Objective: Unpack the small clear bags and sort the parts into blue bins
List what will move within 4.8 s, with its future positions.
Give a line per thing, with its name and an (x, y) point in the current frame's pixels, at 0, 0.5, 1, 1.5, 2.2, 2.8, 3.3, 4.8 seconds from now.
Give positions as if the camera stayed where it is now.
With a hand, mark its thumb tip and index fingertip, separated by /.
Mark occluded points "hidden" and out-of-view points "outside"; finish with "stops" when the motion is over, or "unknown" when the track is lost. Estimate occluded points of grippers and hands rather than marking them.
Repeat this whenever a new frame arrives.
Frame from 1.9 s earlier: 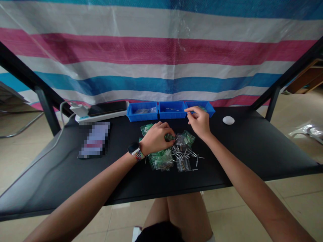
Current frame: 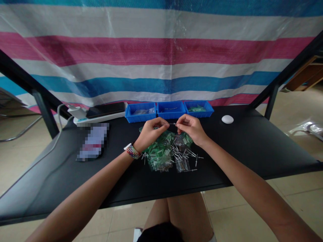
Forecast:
thin silver metal pin: (172, 124) (172, 124) (172, 125) (172, 126) (171, 124) (171, 124) (181, 112) hidden
left hand: (170, 124)/(169, 128) (169, 126)/(168, 130) (168, 125)/(168, 129) (168, 125)/(168, 130) (168, 125)/(166, 127) (168, 125)/(167, 128) (164, 126)/(166, 125) (162, 117)/(158, 118)
right hand: (175, 125)/(178, 125) (175, 125)/(178, 123) (175, 124)/(177, 123) (174, 127)/(178, 121) (174, 125)/(177, 127) (175, 125)/(177, 123) (185, 114)/(187, 115) (174, 123)/(173, 120)

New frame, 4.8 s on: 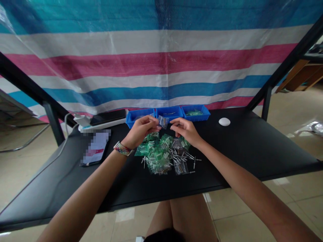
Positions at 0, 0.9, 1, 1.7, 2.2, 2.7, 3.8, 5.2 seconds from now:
small clear bag of metal parts: (164, 122) (167, 129) (166, 128) (169, 130) (169, 129) (149, 115) hidden hidden
left hand: (159, 122)/(157, 123) (165, 128)/(161, 133) (163, 126)/(161, 134) (167, 132)/(165, 133) (165, 129)/(166, 138) (150, 118)/(148, 121) (166, 133)/(165, 137) (168, 132)/(166, 136)
right hand: (171, 127)/(171, 124) (173, 131)/(172, 132) (173, 132)/(171, 131) (172, 131)/(172, 130) (174, 130)/(172, 128) (176, 135)/(174, 136) (175, 131)/(180, 129) (171, 132)/(174, 131)

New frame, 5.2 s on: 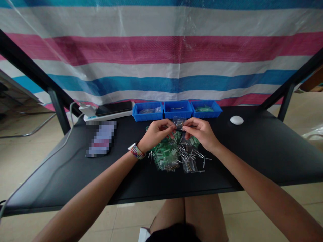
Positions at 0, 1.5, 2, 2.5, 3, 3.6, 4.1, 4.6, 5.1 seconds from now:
small clear bag of metal parts: (179, 123) (157, 110) hidden hidden hidden hidden hidden hidden hidden
small clear bag of green parts: (175, 137) (175, 137) (174, 134) (177, 128) (178, 127) (178, 126) (177, 120) (178, 122) (180, 125)
left hand: (178, 127)/(175, 131) (157, 114)/(157, 115) (172, 132)/(175, 129) (175, 127)/(172, 131) (175, 125)/(173, 131) (173, 123)/(168, 132) (172, 119)/(171, 132) (176, 126)/(173, 129) (172, 120)/(172, 134)
right hand: (182, 127)/(184, 126) (182, 131)/(180, 130) (180, 133)/(179, 132) (181, 128)/(182, 125) (181, 127)/(184, 129) (181, 127)/(182, 131) (184, 126)/(180, 118) (184, 124)/(183, 116) (188, 125)/(183, 123)

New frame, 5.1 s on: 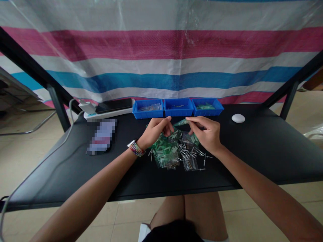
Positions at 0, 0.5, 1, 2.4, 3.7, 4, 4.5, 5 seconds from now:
small clear bag of green parts: (181, 123) (180, 120) (193, 111) (206, 105) stops
small clear bag of green parts: hidden hidden (175, 136) (175, 134) (178, 124) (176, 124) (176, 123) (179, 122)
left hand: (172, 117)/(172, 132) (175, 123)/(171, 123) (175, 124)/(174, 127) (172, 130)/(178, 128) (174, 121)/(174, 121) (174, 120)/(172, 124) (175, 118)/(172, 118) (177, 121)/(178, 121)
right hand: (188, 122)/(184, 121) (188, 121)/(187, 108) (196, 112)/(196, 109) (194, 114)/(191, 113) (182, 124)/(182, 122) (182, 124)/(181, 123) (181, 125)/(181, 124) (182, 123)/(182, 122)

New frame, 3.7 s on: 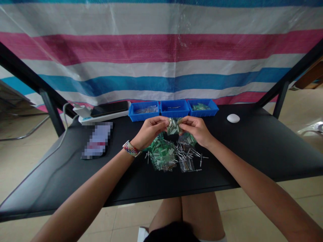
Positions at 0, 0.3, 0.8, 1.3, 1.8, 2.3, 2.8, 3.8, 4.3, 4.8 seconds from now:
small clear bag of green parts: (174, 126) (172, 126) (172, 125) (175, 124) (175, 123) (177, 123) (173, 120) (173, 124) (178, 122) (199, 107)
left hand: (170, 123)/(170, 123) (170, 122)/(168, 126) (170, 121)/(168, 120) (172, 123)/(174, 123) (173, 123)/(172, 125) (167, 116)/(169, 129) (170, 121)/(166, 121) (171, 121)/(172, 125) (174, 126)/(174, 125) (174, 138)/(178, 137)
right hand: (178, 126)/(178, 124) (177, 126)/(177, 125) (177, 127)/(177, 126) (177, 125)/(178, 124) (178, 124)/(178, 123) (182, 122)/(180, 122) (184, 118)/(182, 111) (180, 126)/(174, 122) (181, 120)/(178, 123) (202, 109)/(201, 106)

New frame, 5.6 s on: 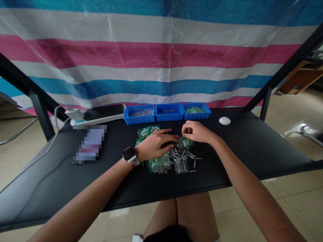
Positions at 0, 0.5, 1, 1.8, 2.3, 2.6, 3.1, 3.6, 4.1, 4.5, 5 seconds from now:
small clear bag of green parts: (187, 141) (183, 127) (171, 126) (168, 129) (169, 127) (170, 125) (169, 126) (173, 125) (194, 110) stops
left hand: (172, 147)/(179, 144) (172, 137)/(174, 137) (169, 129)/(167, 133) (165, 125)/(165, 135) (167, 125)/(165, 133) (163, 122)/(160, 142) (165, 125)/(165, 132) (168, 126)/(168, 133) (165, 129)/(166, 133) (163, 133)/(167, 134) (165, 130)/(165, 130)
right hand: (185, 134)/(184, 136) (184, 121)/(186, 123) (176, 126)/(177, 125) (176, 131)/(171, 131) (174, 127)/(175, 127) (176, 126)/(177, 126) (177, 127)/(174, 121) (176, 125)/(176, 124) (202, 107)/(201, 101) (185, 127)/(181, 127) (176, 131)/(177, 131)

